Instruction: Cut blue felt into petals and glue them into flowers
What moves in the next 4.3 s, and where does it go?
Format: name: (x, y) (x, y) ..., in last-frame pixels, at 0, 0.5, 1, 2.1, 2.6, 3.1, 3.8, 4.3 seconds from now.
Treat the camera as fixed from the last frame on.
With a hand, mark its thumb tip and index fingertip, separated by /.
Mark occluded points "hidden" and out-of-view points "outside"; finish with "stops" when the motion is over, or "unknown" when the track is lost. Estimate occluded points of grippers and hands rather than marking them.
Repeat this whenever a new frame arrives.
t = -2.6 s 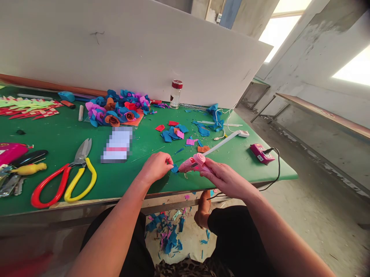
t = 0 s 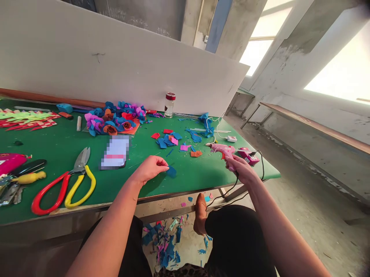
pink hot glue gun: (225, 152) (218, 158) (223, 158) stops
blue felt piece: (171, 172) (171, 174) (169, 175) (181, 150) stops
left hand: (171, 168)/(167, 170) (169, 171)/(166, 172) (168, 175)/(166, 177) (175, 158)/(172, 162) (178, 161)/(176, 163) stops
right hand: (224, 156)/(223, 159) (212, 156)/(216, 156) (171, 170)/(166, 172) (184, 148)/(181, 152) stops

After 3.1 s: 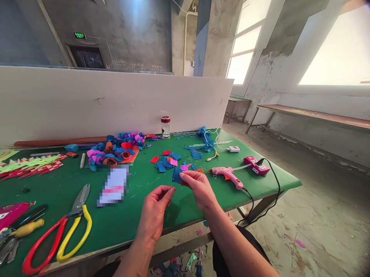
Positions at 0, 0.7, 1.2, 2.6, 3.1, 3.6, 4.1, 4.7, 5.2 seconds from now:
blue felt piece: (177, 175) (177, 175) (176, 176) (166, 189) (161, 185) (165, 182) stops
left hand: (175, 189)/(175, 190) (176, 189)/(175, 191) (176, 190)/(175, 191) (167, 188)/(165, 192) (163, 185)/(160, 191) (167, 190)/(166, 189) (167, 189)/(165, 189) (166, 188)/(166, 187) (166, 188)/(163, 189)
right hand: (180, 174)/(178, 177) (180, 174)/(177, 178) (180, 174)/(177, 179) (167, 199)/(170, 186) (164, 192)/(166, 194) (169, 189)/(171, 192) (167, 191)/(171, 194) (167, 188)/(170, 192) (165, 190)/(170, 194)

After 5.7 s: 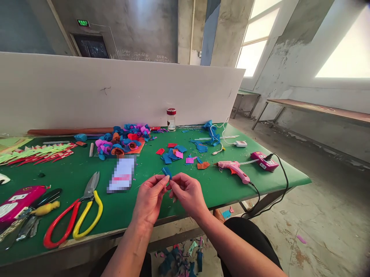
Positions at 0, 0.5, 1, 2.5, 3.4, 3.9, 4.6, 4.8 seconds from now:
blue felt piece: (167, 173) (168, 172) (165, 170) (157, 174) (156, 174) (157, 172) (153, 174) (153, 176)
thin wire stem: hidden (172, 183) (169, 181) (161, 184) (162, 186) (162, 186) (161, 188) (159, 188)
left hand: (170, 177)/(168, 180) (171, 177)/(170, 179) (170, 177)/(168, 180) (165, 180)/(160, 185) (162, 180)/(163, 181) (157, 178)/(161, 179) (162, 179)/(156, 185) (161, 179)/(157, 185)
right hand: (169, 183)/(171, 186) (170, 180)/(170, 187) (170, 183)/(167, 190) (165, 190)/(164, 191) (165, 194)/(166, 197) (164, 191)/(163, 195) (163, 196)/(164, 198) (161, 197)/(163, 201)

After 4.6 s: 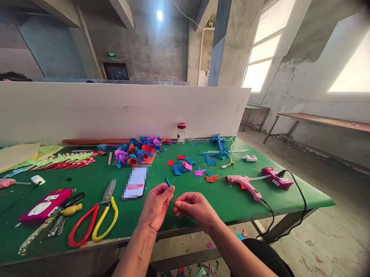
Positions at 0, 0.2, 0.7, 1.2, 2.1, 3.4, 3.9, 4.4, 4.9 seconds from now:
blue felt piece: (168, 182) (167, 183) (172, 177) (171, 169) (168, 172) stops
thin wire stem: (174, 195) (173, 196) (177, 189) (171, 180) (167, 183) stops
left hand: (175, 187)/(170, 193) (175, 187)/(170, 192) (180, 189)/(179, 192) (172, 181)/(173, 184) (168, 183)/(169, 187) stops
right hand: (176, 203)/(177, 206) (175, 204)/(176, 209) (180, 198)/(179, 196) (200, 173)/(201, 176) (191, 161)/(191, 163) (190, 154)/(189, 155) (186, 162)/(182, 162) (190, 160)/(193, 159) (186, 166)/(182, 165)

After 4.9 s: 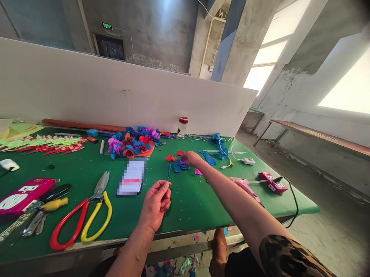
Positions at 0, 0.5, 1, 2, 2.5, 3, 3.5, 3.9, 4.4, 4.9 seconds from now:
pink felt petal: (184, 162) (185, 162) (191, 155) (190, 156) (189, 157) (175, 160) stops
blue felt petal: hidden hidden hidden hidden hidden hidden hidden (189, 158) (198, 155) (199, 194)
right hand: (185, 163)/(181, 161) (185, 161)/(184, 159) (192, 154)/(191, 152) (184, 157)/(186, 161) (192, 155)/(193, 154) (191, 153)/(192, 155) (189, 152)/(190, 154) (188, 155)/(189, 154) (196, 156)/(199, 156) (203, 189)/(201, 191)

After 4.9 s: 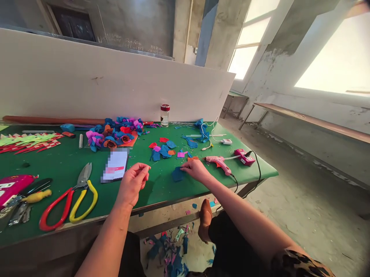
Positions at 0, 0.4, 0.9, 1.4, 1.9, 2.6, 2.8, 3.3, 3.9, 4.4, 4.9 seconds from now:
pink hot glue gun: (219, 162) (219, 162) (219, 162) (219, 162) (219, 162) (219, 162) (219, 162) (219, 162) (220, 162) (219, 161) (203, 171)
blue felt piece: (146, 150) (144, 146) (143, 157) (143, 158) (146, 157) hidden hidden hidden (172, 162) stops
thin wire stem: (146, 161) (146, 157) (146, 169) (145, 168) (146, 168) hidden hidden hidden hidden hidden hidden
blue felt petal: (178, 175) (176, 175) (176, 175) (176, 175) (176, 175) (179, 178) (179, 179) (181, 182) (171, 184) stops
blue felt petal: hidden (188, 166) (175, 156) (165, 149) (177, 173) (183, 167) (179, 157) (180, 161) stops
left hand: (151, 167)/(150, 170) (160, 160)/(157, 162) (158, 168)/(156, 172) (156, 170)/(155, 173) (158, 170)/(156, 173) (170, 168)/(168, 172) (172, 167)/(170, 172) (181, 174)/(177, 178) (170, 180)/(167, 182) stops
right hand: (181, 170)/(180, 172) (188, 166)/(190, 168) (173, 162)/(170, 157) (168, 149)/(167, 150) (178, 174)/(178, 172) (183, 161)/(182, 162) (183, 151)/(182, 152) (182, 176)/(182, 178) (221, 161)/(225, 163) (220, 166)/(221, 167) (209, 176)/(204, 181)

